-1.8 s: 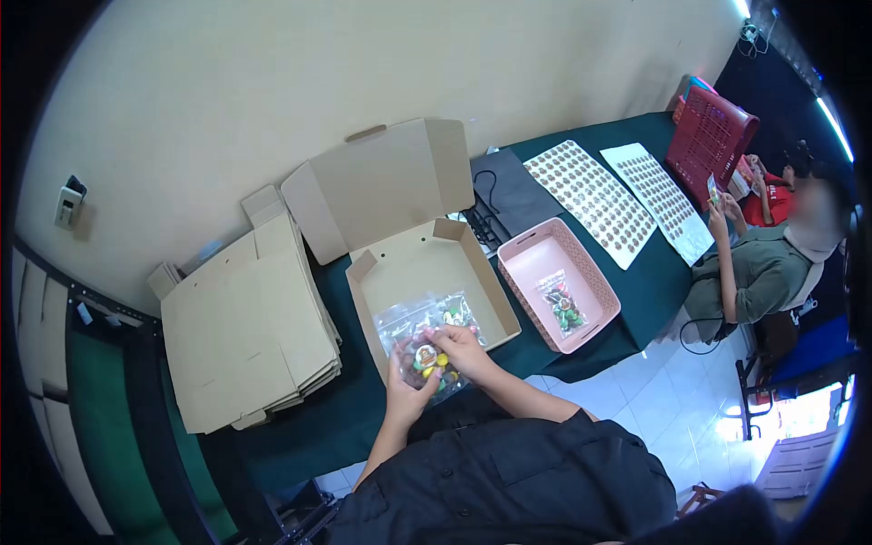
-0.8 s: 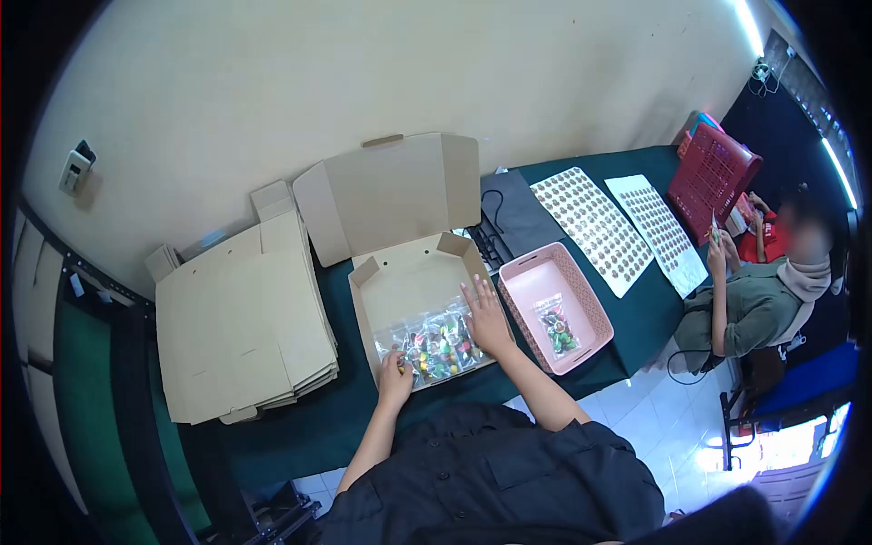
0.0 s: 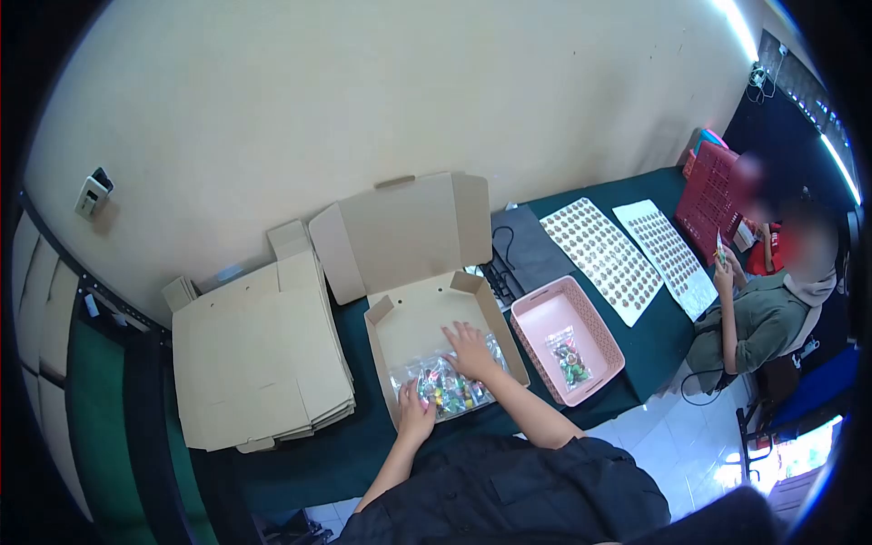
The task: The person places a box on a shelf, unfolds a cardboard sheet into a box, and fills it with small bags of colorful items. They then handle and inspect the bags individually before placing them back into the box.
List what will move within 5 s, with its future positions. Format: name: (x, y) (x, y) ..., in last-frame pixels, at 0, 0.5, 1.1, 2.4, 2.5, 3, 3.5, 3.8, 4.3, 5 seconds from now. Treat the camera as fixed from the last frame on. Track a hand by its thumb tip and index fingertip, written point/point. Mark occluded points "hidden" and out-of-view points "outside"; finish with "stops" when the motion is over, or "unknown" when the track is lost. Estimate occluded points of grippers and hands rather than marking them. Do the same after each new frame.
clear bag of colorful candies: (570, 360) (570, 360) (573, 356) (444, 394) (446, 397) (452, 401) stops
left hand: (433, 402)/(414, 381) (445, 403)/(425, 362) (429, 407)/(425, 396) (433, 389)/(430, 375) (440, 392)/(436, 380) (438, 392)/(438, 380) (462, 407)/(440, 379) (459, 407)/(441, 380) (429, 395)/(429, 382) (454, 403)/(441, 384)
right hand: (447, 354)/(449, 324) (450, 390)/(447, 367) (564, 343)/(567, 327) (453, 380)/(440, 379) (450, 388)/(440, 388) (455, 400)/(444, 389) (455, 386)/(449, 384) (450, 390)/(446, 388) (453, 391)/(441, 388) (455, 384)/(449, 394)

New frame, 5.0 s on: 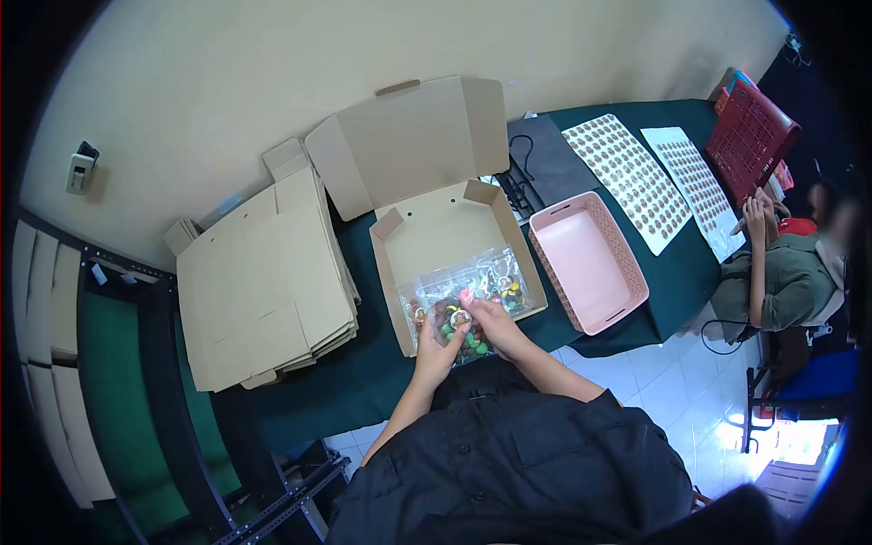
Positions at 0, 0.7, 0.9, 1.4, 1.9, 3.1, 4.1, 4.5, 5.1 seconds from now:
clear bag of colorful candies: (461, 323) (459, 323) (461, 323) (456, 327) (450, 326) (440, 338) (428, 317) (440, 338) (439, 299)
left hand: (464, 325)/(450, 303) (463, 327)/(447, 305) (469, 332)/(452, 309) (437, 320)/(440, 307) (454, 332)/(447, 314) (426, 331)/(438, 318) (419, 339)/(403, 294) (413, 323)/(414, 312) (416, 315)/(407, 304)
right hand: (465, 304)/(458, 315) (457, 311)/(450, 313) (471, 295)/(462, 315) (457, 315)/(448, 317) (462, 315)/(454, 308) (442, 328)/(438, 313) (435, 321)/(421, 297) (430, 314)/(428, 307) (484, 282)/(471, 287)

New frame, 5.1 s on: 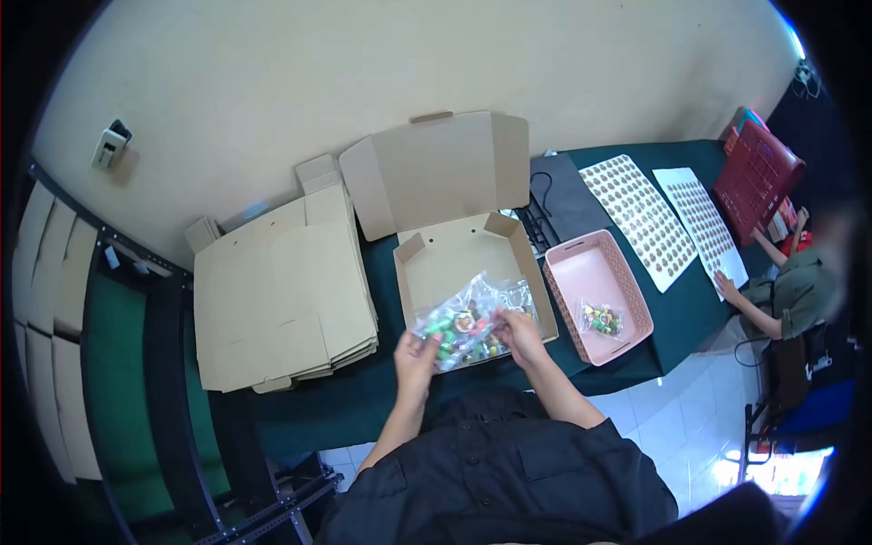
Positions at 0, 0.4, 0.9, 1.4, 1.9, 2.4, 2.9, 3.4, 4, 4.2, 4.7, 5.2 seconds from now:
clear bag of colorful candies: (461, 322) (449, 331) (468, 268) (436, 279) stops
clear bag of colorful candies: (602, 320) (602, 320) (602, 320) (602, 320) (602, 320) (609, 279) (470, 334) (468, 343) (463, 342) (469, 341) stops
left hand: (438, 335)/(430, 324) (434, 334)/(426, 313) (445, 342)/(431, 317) (458, 353)/(450, 336) (466, 354)/(457, 342) (458, 346)/(456, 334) (465, 334)/(462, 322) (460, 340)/(459, 326) (445, 338)/(444, 327) (467, 347)/(454, 328) (476, 361)/(456, 330) (476, 356)/(460, 328)
right hand: (502, 309)/(490, 313) (477, 339)/(470, 329) (484, 271)/(485, 267) (433, 298)/(431, 277) (566, 284)/(573, 264) (602, 297)/(614, 288) (480, 332)/(472, 328) (476, 336)/(471, 344) (471, 340)/(466, 342) (471, 340)/(471, 346) (475, 337)/(475, 349) (471, 343)/(473, 342)

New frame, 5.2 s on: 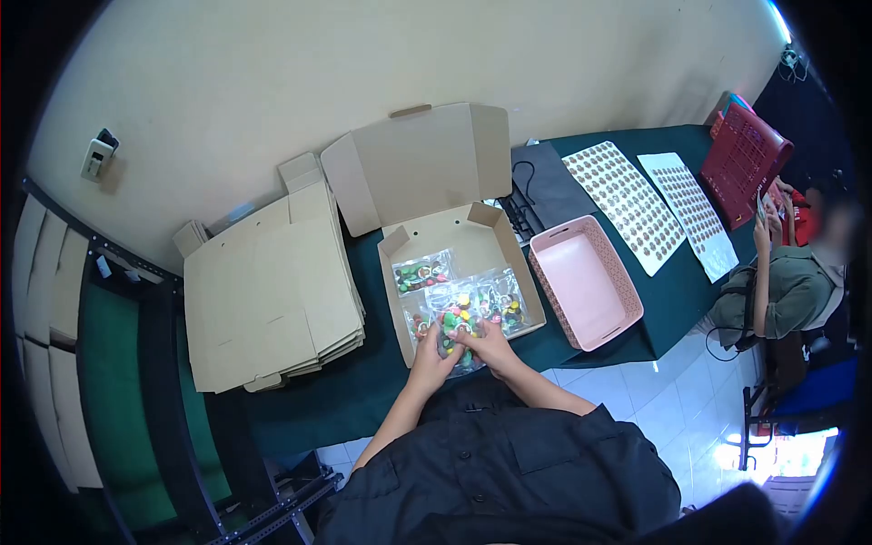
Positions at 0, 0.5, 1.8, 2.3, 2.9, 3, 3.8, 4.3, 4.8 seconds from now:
clear bag of colorful candies: (459, 327) (449, 327) (458, 344) (459, 333) (460, 363) (460, 355) (454, 359) (451, 330) (448, 331)
left hand: (462, 345)/(445, 318) (449, 332)/(442, 316) (443, 334)/(454, 327) (464, 335)/(452, 301) (439, 335)/(451, 328) (438, 341)/(448, 328) (427, 324)/(442, 321) (451, 338)/(447, 320) (431, 329)/(439, 320)
right hand: (455, 331)/(458, 330) (457, 327)/(458, 336) (473, 333)/(457, 327) (459, 336)/(454, 299) (466, 321)/(456, 327) (471, 317)/(461, 325) (460, 315)/(451, 320) (481, 294)/(457, 292) (455, 320)/(446, 313)

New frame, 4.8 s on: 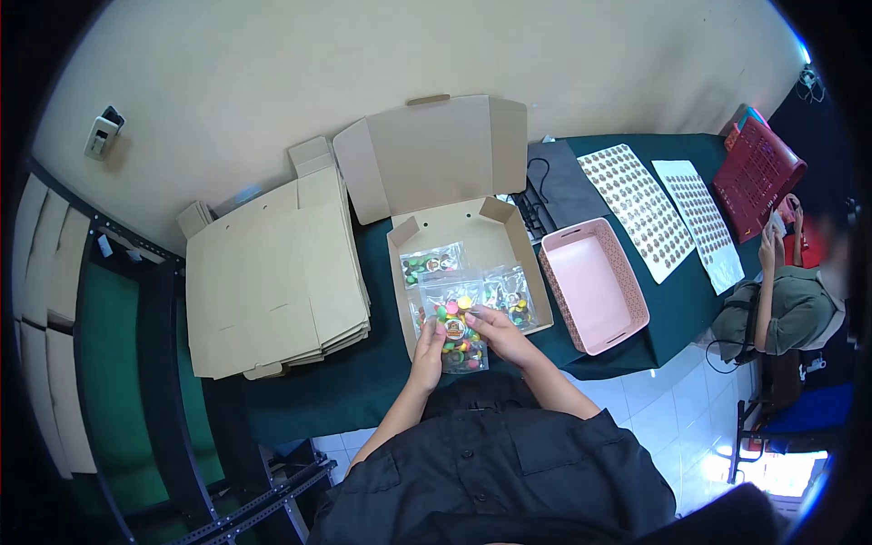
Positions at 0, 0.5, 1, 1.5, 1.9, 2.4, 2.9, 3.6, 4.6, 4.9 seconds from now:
clear bag of colorful candies: (456, 328) (464, 327) (462, 325) (454, 330) (467, 327) (462, 344) (475, 310) (457, 328) (475, 322) (455, 313)
left hand: (439, 325)/(448, 316) (469, 344)/(460, 318) (469, 343)/(451, 307) (439, 325)/(444, 312) (474, 342)/(457, 312) (450, 329)/(457, 324) (436, 327)/(432, 298) (433, 325)/(447, 322) (458, 350)/(463, 322) (426, 325)/(433, 321)
right hand: (466, 318)/(456, 310) (468, 315)/(459, 319) (464, 314)/(457, 311) (463, 320)/(452, 316) (474, 311)/(463, 305) (469, 327)/(462, 326) (484, 307)/(475, 287) (466, 323)/(454, 319) (508, 287)/(490, 285) (484, 309)/(480, 294)

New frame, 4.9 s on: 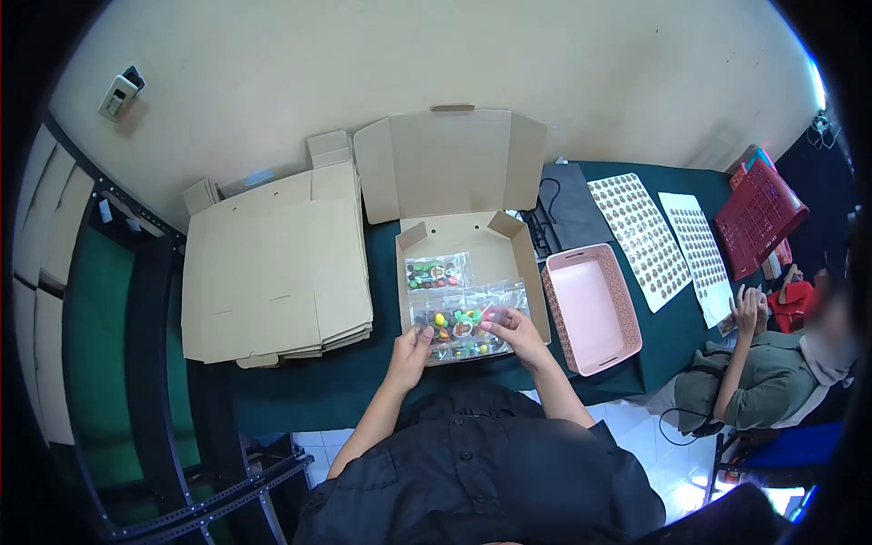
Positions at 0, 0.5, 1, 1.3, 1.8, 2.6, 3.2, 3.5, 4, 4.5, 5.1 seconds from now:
clear bag of colorful candies: (459, 323) (431, 324) (476, 272) (483, 270) (486, 262) (495, 264) stops
clear bag of colorful candies: (732, 323) (732, 323) (732, 323) (732, 323) (732, 323) (607, 328) (691, 328) (678, 351) (660, 407) (689, 419) (687, 376)
left hand: (432, 332)/(437, 329) (437, 325)/(432, 310) (437, 334)/(423, 308) (447, 340)/(445, 324) (455, 353)/(447, 339) (445, 353)/(449, 345) (470, 344)/(477, 333) (497, 332)/(494, 315) (490, 336)/(483, 322) (489, 330)/(481, 317) (483, 325)/(477, 316)
right hand: (489, 321)/(486, 306) (452, 349)/(442, 344) (502, 285)/(504, 274) (502, 270)/(519, 245) (474, 289)/(478, 268) (576, 349)/(604, 339) (559, 310)/(563, 312) (500, 324)/(510, 309) (493, 331)/(489, 330) (501, 328)/(494, 323) (504, 319)/(492, 319)

